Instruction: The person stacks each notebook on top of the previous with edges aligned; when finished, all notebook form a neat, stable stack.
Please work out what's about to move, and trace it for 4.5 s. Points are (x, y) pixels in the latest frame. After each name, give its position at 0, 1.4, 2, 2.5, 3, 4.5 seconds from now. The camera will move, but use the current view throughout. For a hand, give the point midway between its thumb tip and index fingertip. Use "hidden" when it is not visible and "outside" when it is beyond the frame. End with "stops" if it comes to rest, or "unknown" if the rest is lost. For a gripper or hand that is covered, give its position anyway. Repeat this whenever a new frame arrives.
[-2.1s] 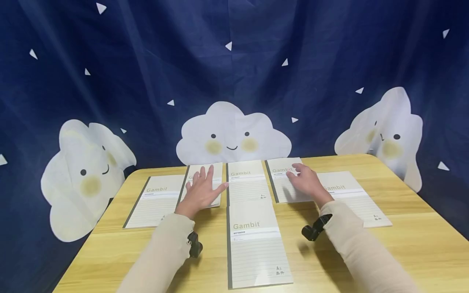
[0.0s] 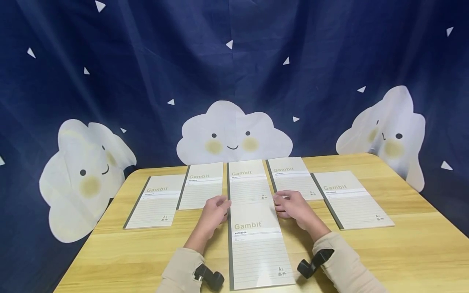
white Gambit notebook: (259, 241) (258, 239) (258, 233) (256, 228) (256, 224) (254, 211)

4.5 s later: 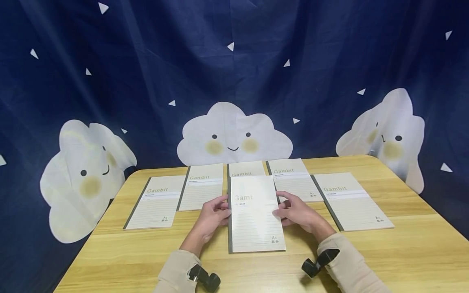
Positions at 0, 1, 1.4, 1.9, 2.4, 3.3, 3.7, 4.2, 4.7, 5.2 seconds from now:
white Gambit notebook: (254, 212) (255, 204) (254, 199) (253, 188) (251, 184) (248, 181) stops
left hand: (228, 204) (229, 204) (227, 200) (228, 188) (231, 182) stops
right hand: (273, 203) (273, 201) (270, 197) (270, 187) (268, 183) (263, 188) (263, 190) (263, 189) (262, 184) (262, 183)

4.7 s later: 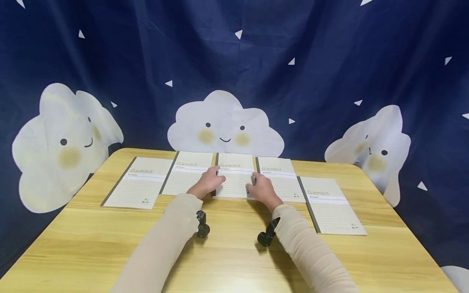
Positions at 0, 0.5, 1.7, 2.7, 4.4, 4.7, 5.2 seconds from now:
right hand: (249, 179) (249, 179) (270, 175) (315, 184) unknown

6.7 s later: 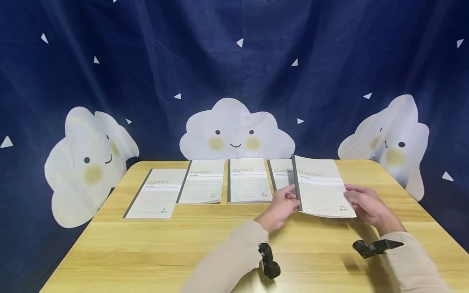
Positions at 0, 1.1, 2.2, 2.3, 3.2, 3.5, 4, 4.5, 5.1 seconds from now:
white Gambit notebook: (322, 186) (286, 177) (259, 175) (258, 175) (253, 176) (252, 177) stops
left hand: (298, 196) (261, 186) (236, 184) (235, 184) (232, 186) (231, 188) (230, 188) (230, 193) (229, 197)

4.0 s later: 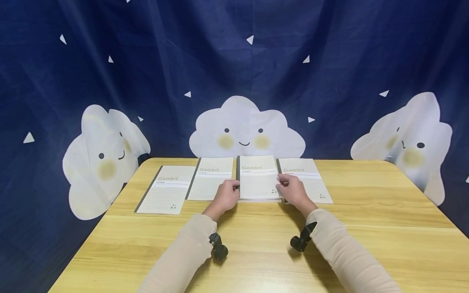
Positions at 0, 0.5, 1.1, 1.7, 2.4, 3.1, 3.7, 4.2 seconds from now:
left hand: (237, 187) (238, 192) (236, 195) (235, 193) (202, 175) (165, 185) (149, 195) (147, 196)
right hand: (277, 180) (276, 182) (276, 183) (275, 179) (258, 173) (221, 184) (192, 199) (180, 199)

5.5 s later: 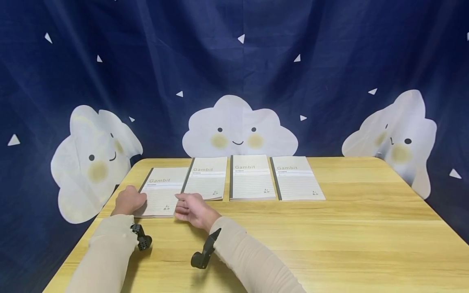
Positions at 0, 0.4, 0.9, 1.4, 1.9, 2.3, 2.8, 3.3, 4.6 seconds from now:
white Gambit notebook: (159, 191) (158, 191) (158, 191) (158, 192) (159, 192) (160, 190) (169, 181) (190, 176) (237, 174)
right hand: (175, 197) (174, 196) (175, 197) (170, 202) (171, 206) (175, 203) (188, 192) (209, 186) (257, 184)

